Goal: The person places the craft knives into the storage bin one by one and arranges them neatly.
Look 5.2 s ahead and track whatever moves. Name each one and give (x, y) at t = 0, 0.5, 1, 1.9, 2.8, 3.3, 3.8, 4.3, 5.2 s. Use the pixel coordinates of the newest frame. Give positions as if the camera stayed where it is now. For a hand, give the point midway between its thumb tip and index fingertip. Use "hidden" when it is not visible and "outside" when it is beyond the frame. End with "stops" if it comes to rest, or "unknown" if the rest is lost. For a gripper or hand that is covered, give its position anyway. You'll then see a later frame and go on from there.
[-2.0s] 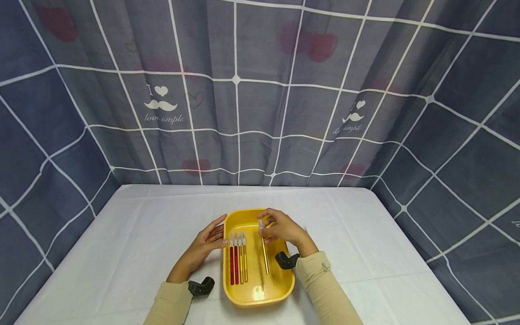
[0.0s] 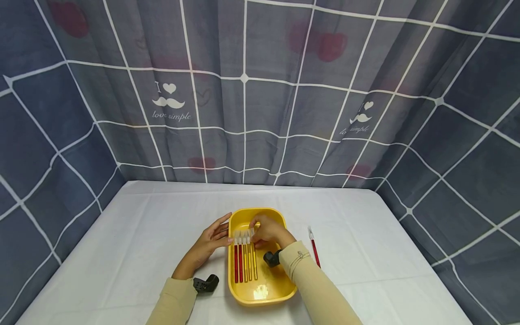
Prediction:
right hand: (248, 239) (247, 238) (247, 231) (262, 222) (288, 219) (299, 218) (308, 218) (310, 223) (308, 235)

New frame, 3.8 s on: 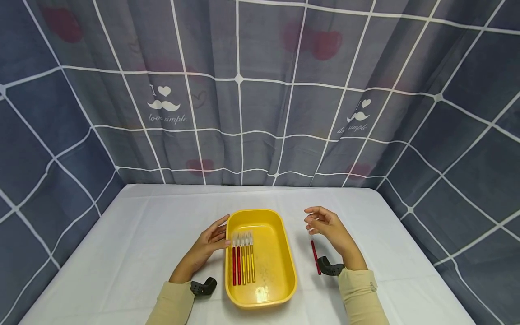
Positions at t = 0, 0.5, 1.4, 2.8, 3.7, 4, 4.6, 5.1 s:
red craft knife with clear cap: (314, 250) (314, 250) (314, 250) (308, 246) (296, 245) (291, 245) (280, 244) (273, 245)
right hand: (306, 219) (308, 223) (307, 236) (302, 231) (288, 226) (283, 226) (273, 228) (266, 230)

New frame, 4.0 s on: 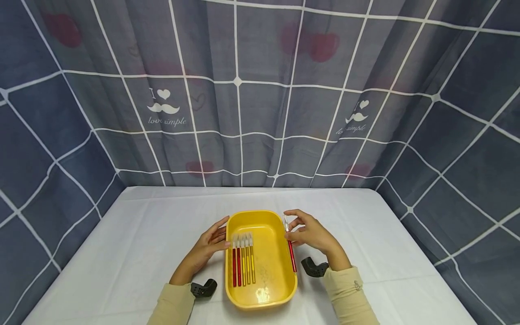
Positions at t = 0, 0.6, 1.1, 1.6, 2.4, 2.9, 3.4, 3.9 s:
red craft knife with clear cap: (290, 246) (280, 245) (273, 246) (266, 247) (258, 250) (256, 254) stops
right hand: (282, 227) (272, 229) (265, 231) (259, 232) (252, 238) (250, 244) (249, 244) (249, 237)

